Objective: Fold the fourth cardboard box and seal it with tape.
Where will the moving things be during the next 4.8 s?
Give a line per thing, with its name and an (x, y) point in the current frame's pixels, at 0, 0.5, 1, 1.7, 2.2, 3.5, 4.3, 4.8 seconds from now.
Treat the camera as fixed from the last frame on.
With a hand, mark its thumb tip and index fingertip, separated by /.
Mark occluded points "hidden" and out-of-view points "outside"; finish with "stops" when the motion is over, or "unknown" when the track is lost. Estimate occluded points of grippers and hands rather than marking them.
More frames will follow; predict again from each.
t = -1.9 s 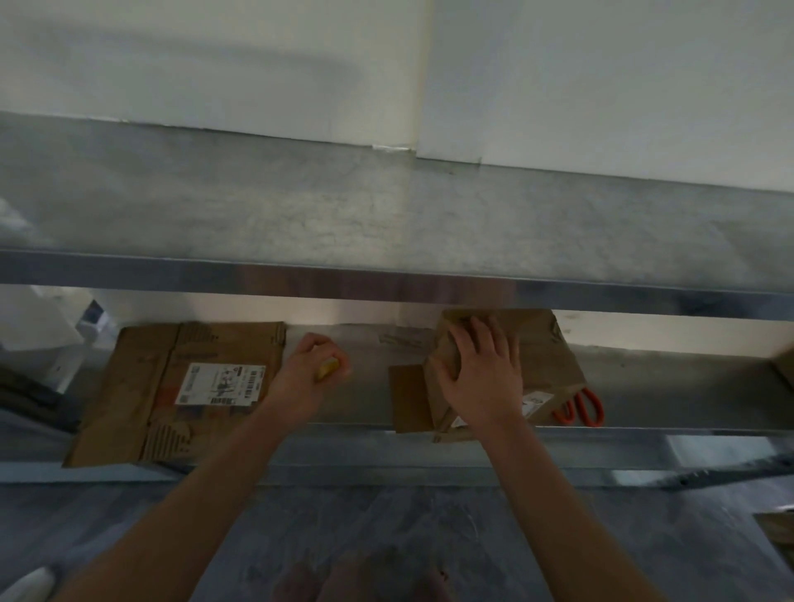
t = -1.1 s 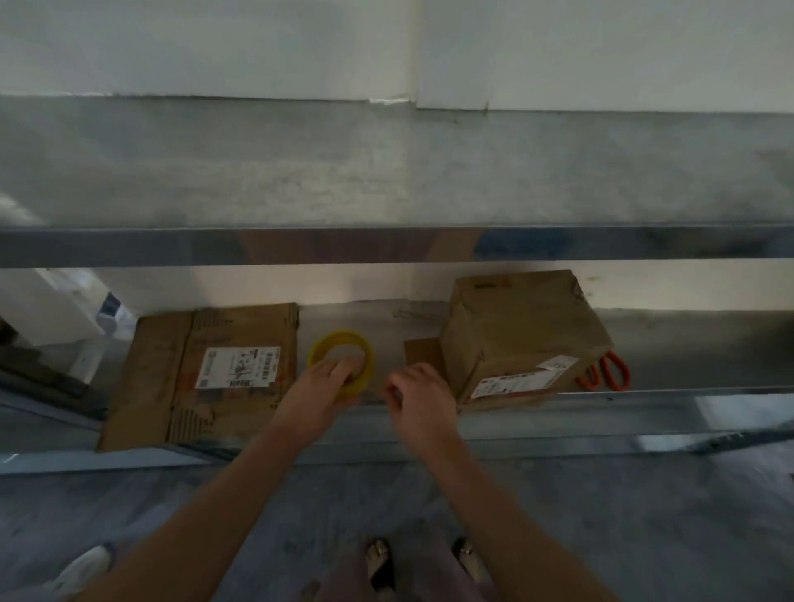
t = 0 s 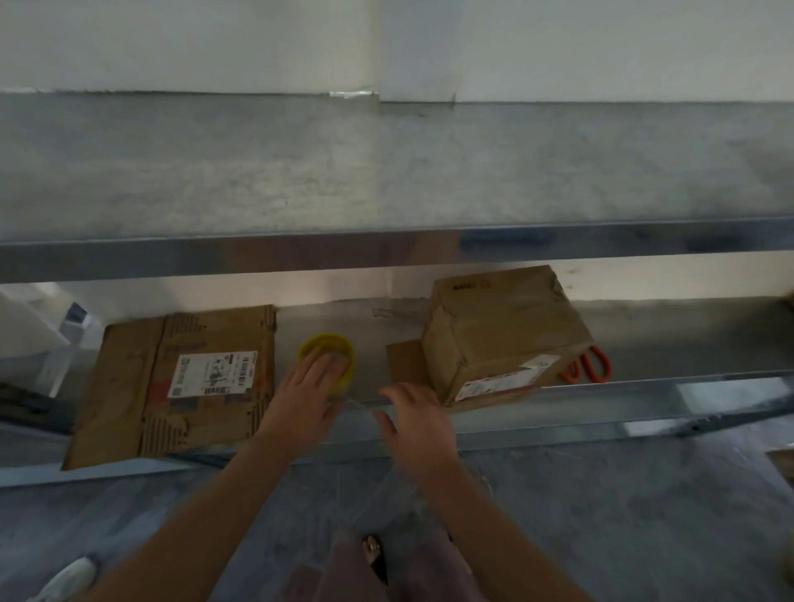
small brown cardboard box: (502, 338) (502, 338) (504, 335) (495, 365) (487, 349) (493, 352) stops
yellow tape roll: (326, 361) (326, 366) (326, 366) (326, 366) (326, 366) (326, 366) (326, 366) (311, 391)
left hand: (343, 399)/(342, 361) (477, 345)/(450, 300) (493, 339)/(461, 304) (501, 383)/(444, 318) (484, 394)/(437, 332) (504, 403)/(467, 329) (311, 403)/(319, 364) (307, 413)/(317, 391)
right hand: (378, 410)/(382, 393) (526, 338)/(523, 300) (548, 330)/(557, 287) (526, 372)/(566, 322) (529, 349)/(528, 299) (532, 390)/(540, 329) (361, 418)/(373, 399) (377, 416)/(374, 426)

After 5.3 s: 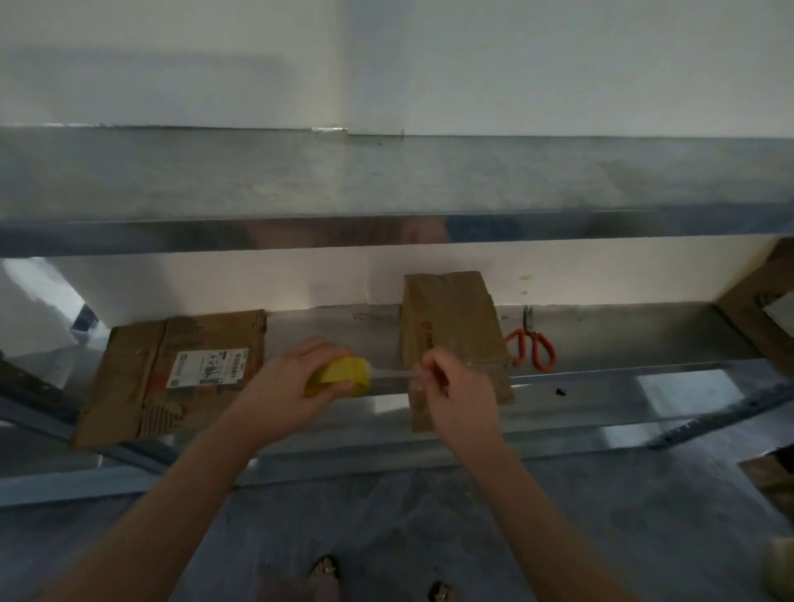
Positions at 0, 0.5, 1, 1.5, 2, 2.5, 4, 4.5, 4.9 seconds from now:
yellow tape roll: (340, 376) (406, 390) (379, 381) (383, 377) (375, 378) (349, 374) (343, 378) (367, 395) (357, 385)
red-handled scissors: (530, 343) (530, 343) (530, 343) (530, 343) (530, 343) (530, 343) (530, 343) (530, 339) (551, 348)
left hand: (350, 381)/(355, 353) (428, 389)/(423, 363) (406, 378)/(400, 355) (407, 379)/(411, 347) (403, 376)/(406, 342) (373, 382)/(366, 367) (363, 350)/(369, 348) (379, 362)/(385, 363) (372, 348)/(380, 350)
right hand: (418, 367)/(424, 377) (529, 349)/(544, 361) (525, 351)/(536, 357) (504, 355)/(509, 364) (478, 348)/(473, 316) (465, 359)/(466, 326) (535, 354)/(537, 331) (529, 344)/(534, 341) (551, 364)/(565, 345)

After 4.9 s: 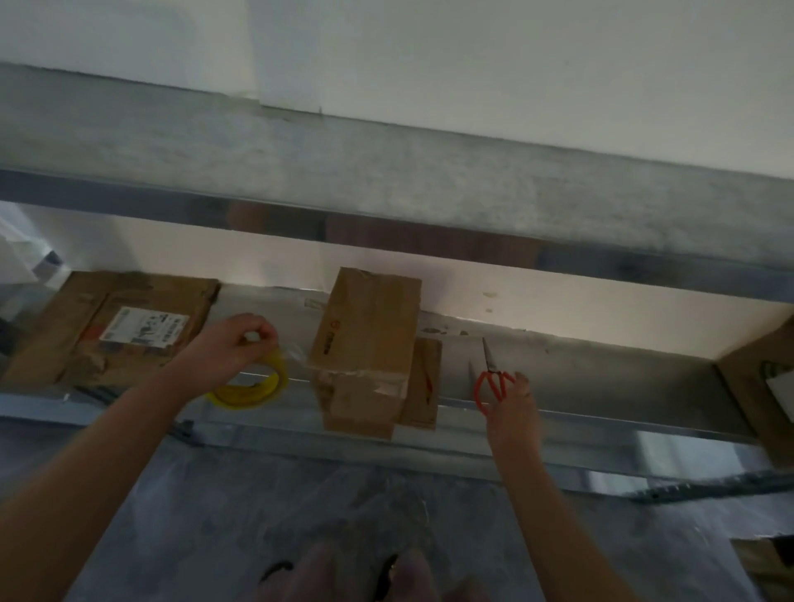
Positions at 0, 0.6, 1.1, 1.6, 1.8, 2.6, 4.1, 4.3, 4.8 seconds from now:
yellow tape roll: (248, 376) (237, 370) (239, 377) (235, 376) (237, 375) hidden (252, 342) (251, 361) (245, 354)
red-handled scissors: (494, 379) (312, 479) (226, 457) (237, 439) (244, 435) (280, 413) (252, 411) (243, 418) (470, 499)
left hand: (272, 341)/(277, 345) (255, 347)/(258, 352) (255, 349)/(256, 354) (252, 351)/(252, 354) (252, 350)/(252, 356) (234, 332)/(232, 335) (252, 383)/(268, 360) (247, 365)/(274, 339) (308, 392)/(312, 346)
right hand: (488, 396)/(512, 378) (308, 477)/(339, 473) (238, 440)/(252, 448) (270, 441)/(257, 443) (277, 441)/(267, 438) (318, 408)/(323, 426) (297, 418)/(310, 441) (288, 431)/(314, 431) (487, 496)/(507, 484)

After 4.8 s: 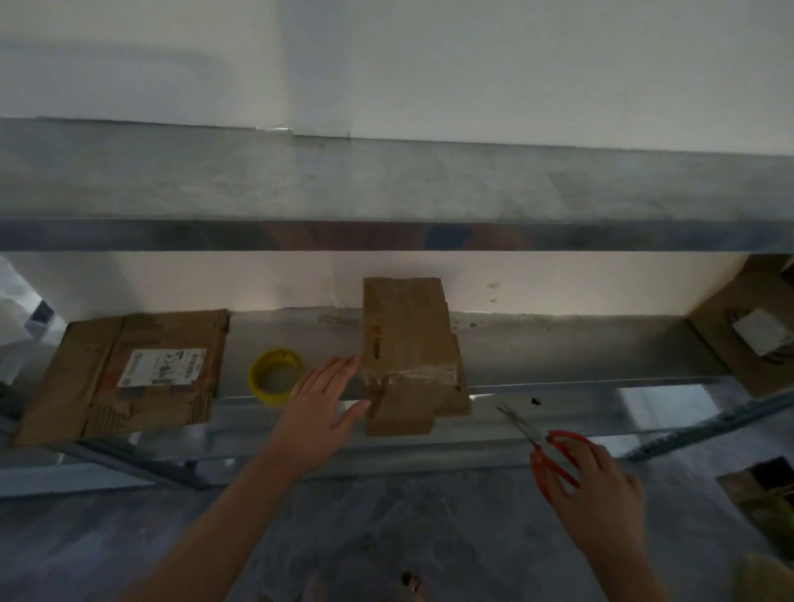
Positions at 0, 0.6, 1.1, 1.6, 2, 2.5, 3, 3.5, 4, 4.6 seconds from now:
small brown cardboard box: (409, 351) (409, 351) (408, 350) (408, 350) (408, 351) (407, 351) (425, 353) (429, 346) (417, 357) (418, 344)
red-handled scissors: (547, 453) (510, 360) (546, 357) stops
left hand: (366, 395)/(357, 353) (390, 393)/(351, 350) (392, 384)/(373, 342) (400, 368)/(373, 336) (383, 369)/(377, 334) (366, 382)/(389, 343) (411, 402)/(409, 352) (396, 338)/(382, 291) (387, 366)/(359, 338) (387, 381)/(374, 295)
right hand: (539, 459)/(554, 445) (486, 378)/(494, 367) (469, 373)/(469, 351) (429, 370)/(447, 342) (436, 370)/(445, 342) (454, 385)/(440, 344) (461, 369)/(467, 338) (407, 406)/(460, 358) (446, 375)/(473, 341) (422, 385)/(451, 353)

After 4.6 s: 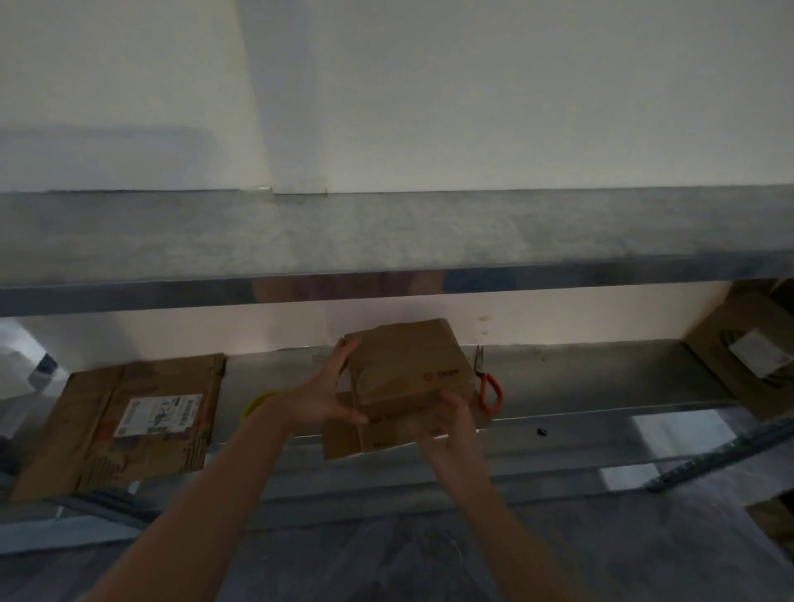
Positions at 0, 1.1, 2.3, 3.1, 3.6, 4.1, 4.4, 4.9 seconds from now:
yellow tape roll: (261, 408) (261, 408) (261, 408) (260, 440) (318, 460) (301, 424) (302, 425) (302, 451)
left hand: (372, 423)/(359, 336) (377, 413)/(366, 382) (256, 456)/(271, 423) (272, 448)/(276, 413) (335, 451)/(333, 425) (329, 429)/(325, 400) (332, 427)/(329, 402) (337, 450)/(343, 384)
right hand: (408, 426)/(437, 392) (426, 414)/(438, 362) (291, 457)/(305, 440) (320, 435)/(325, 441) (443, 419)/(449, 426) (469, 410)/(471, 415) (463, 409)/(465, 415) (454, 431)/(456, 415)

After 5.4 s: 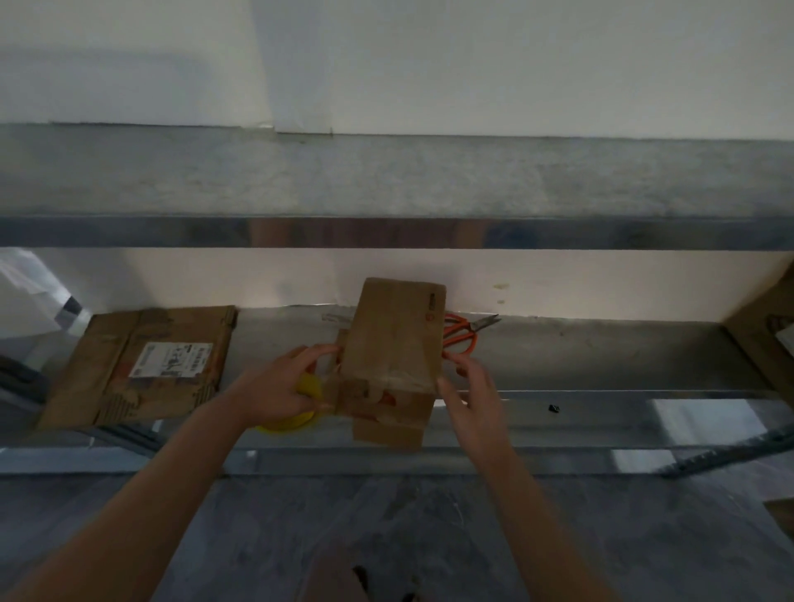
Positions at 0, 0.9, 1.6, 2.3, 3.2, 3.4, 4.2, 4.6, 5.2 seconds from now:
yellow tape roll: (290, 403) (287, 367) (274, 373) (283, 388) (266, 392) (272, 387) (263, 385) (265, 384) (271, 381)
red-handled scissors: (465, 330) (465, 330) (465, 330) (467, 327) (508, 389) (472, 439) (306, 464) (313, 459) (324, 446)
left hand: (329, 402)/(338, 343) (309, 380)/(308, 368) (300, 356)/(299, 357) (307, 360)/(308, 361) (300, 365)/(298, 371) (306, 363)/(300, 366) (302, 364)/(296, 366) (306, 365)/(299, 366) (309, 363)/(301, 365)
right hand: (441, 373)/(445, 358) (400, 366)/(423, 341) (430, 363)/(437, 333) (443, 355)/(444, 335) (510, 414)/(525, 410) (467, 471)/(491, 468) (299, 447)/(308, 473) (317, 453)/(311, 470) (328, 440)/(330, 458)

